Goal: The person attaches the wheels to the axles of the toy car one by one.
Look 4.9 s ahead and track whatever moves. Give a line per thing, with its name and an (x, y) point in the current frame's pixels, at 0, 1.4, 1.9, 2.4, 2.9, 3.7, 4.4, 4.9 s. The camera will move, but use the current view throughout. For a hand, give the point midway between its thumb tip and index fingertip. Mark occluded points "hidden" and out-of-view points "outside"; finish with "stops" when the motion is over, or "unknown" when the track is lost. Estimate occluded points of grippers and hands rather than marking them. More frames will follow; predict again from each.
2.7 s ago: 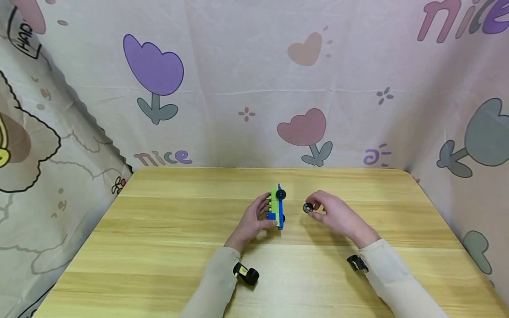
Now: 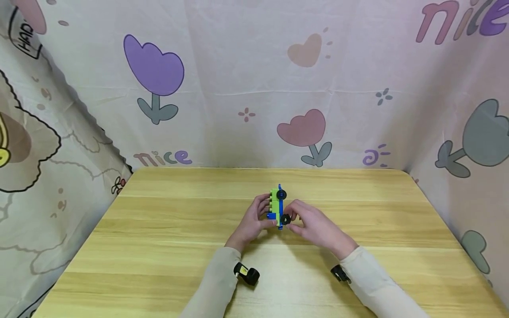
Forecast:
green and blue toy car: (277, 207) (278, 205) (279, 205) (280, 204) (280, 205) (281, 207) (285, 212) (287, 218)
small black toy wheel: (285, 219) (283, 218) (282, 218) (284, 218) (284, 219) (283, 220) (280, 227) (281, 232)
left hand: (269, 209) (270, 206) (271, 205) (272, 206) (272, 207) (272, 208) (275, 212) (279, 217)
right hand: (281, 223) (280, 217) (279, 219) (281, 220) (281, 222) (285, 214) (299, 194) (293, 203)

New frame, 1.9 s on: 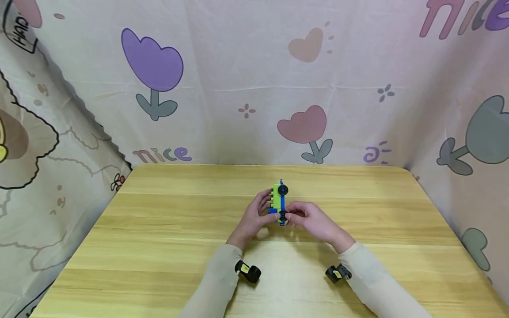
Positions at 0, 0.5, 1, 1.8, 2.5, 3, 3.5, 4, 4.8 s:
green and blue toy car: (279, 202) (280, 202) (280, 203) (281, 205) (285, 209) (287, 215) (287, 218) (287, 207) (279, 197)
small black toy wheel: (282, 216) (284, 216) (284, 217) (284, 218) (280, 224) (281, 229) (278, 231) (276, 217) (268, 206)
left hand: (271, 202) (272, 204) (272, 204) (272, 206) (275, 209) (279, 215) (277, 217) (267, 207) (259, 196)
right hand: (280, 216) (281, 218) (281, 219) (286, 211) (300, 192) (293, 201) (293, 207) (296, 201) (290, 196)

